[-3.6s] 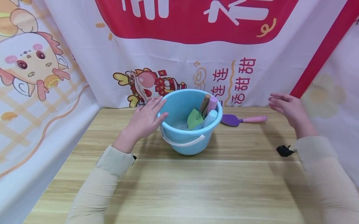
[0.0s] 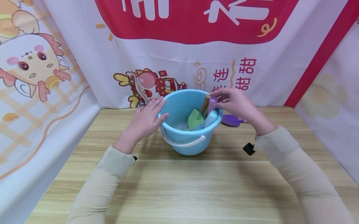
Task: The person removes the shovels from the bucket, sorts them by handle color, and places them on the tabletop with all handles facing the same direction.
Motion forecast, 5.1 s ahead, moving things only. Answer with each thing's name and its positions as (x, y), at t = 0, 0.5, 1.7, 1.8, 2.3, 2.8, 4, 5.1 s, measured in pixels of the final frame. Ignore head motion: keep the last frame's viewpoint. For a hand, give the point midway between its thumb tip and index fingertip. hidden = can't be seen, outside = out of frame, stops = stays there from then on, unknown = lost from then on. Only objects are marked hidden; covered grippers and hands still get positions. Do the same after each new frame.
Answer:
purple shovel with pink handle: (211, 110) (208, 113) (211, 109) (212, 109) (214, 107) (215, 107) (219, 97) (224, 90)
right hand: (209, 101) (206, 99) (207, 95) (208, 94) (211, 90) (212, 86) (214, 72) (222, 59)

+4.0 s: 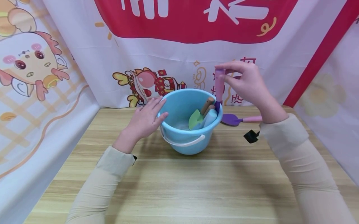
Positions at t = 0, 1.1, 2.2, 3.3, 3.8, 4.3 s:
purple shovel with pink handle: (219, 96) (224, 89) (239, 79) (270, 70) (286, 75) (298, 85)
right hand: (214, 72) (222, 59) (251, 47) (303, 43) (325, 54) (337, 68)

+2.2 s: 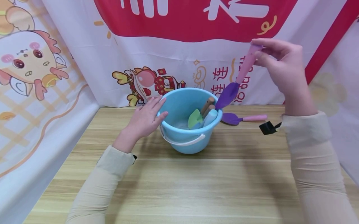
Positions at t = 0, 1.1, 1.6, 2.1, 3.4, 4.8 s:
purple shovel with pink handle: (240, 78) (271, 68) (287, 74) (300, 84) (301, 110) (292, 121)
right hand: (251, 46) (304, 41) (326, 52) (338, 67) (329, 99) (317, 111)

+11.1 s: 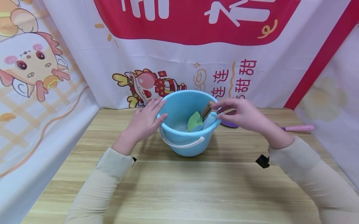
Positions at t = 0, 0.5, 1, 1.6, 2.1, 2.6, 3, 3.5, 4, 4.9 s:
light blue shovel: (205, 125) (205, 125) (205, 125) (201, 126) (205, 122) (208, 119) (209, 118) (212, 114) (212, 112) (212, 104)
right hand: (212, 113) (208, 118) (203, 118) (198, 118) (202, 111) (206, 101) (208, 96) (212, 87) (217, 81) (225, 78)

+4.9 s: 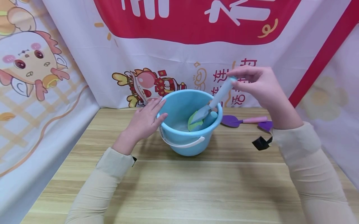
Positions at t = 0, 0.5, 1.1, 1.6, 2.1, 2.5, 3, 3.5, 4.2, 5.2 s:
light blue shovel: (213, 103) (219, 99) (234, 97) (247, 95) (265, 96) (269, 104) (270, 114) (263, 121) (252, 130) (245, 135)
right hand: (226, 77) (238, 75) (260, 76) (280, 75) (301, 80) (303, 90) (302, 103) (291, 111) (275, 118) (265, 125)

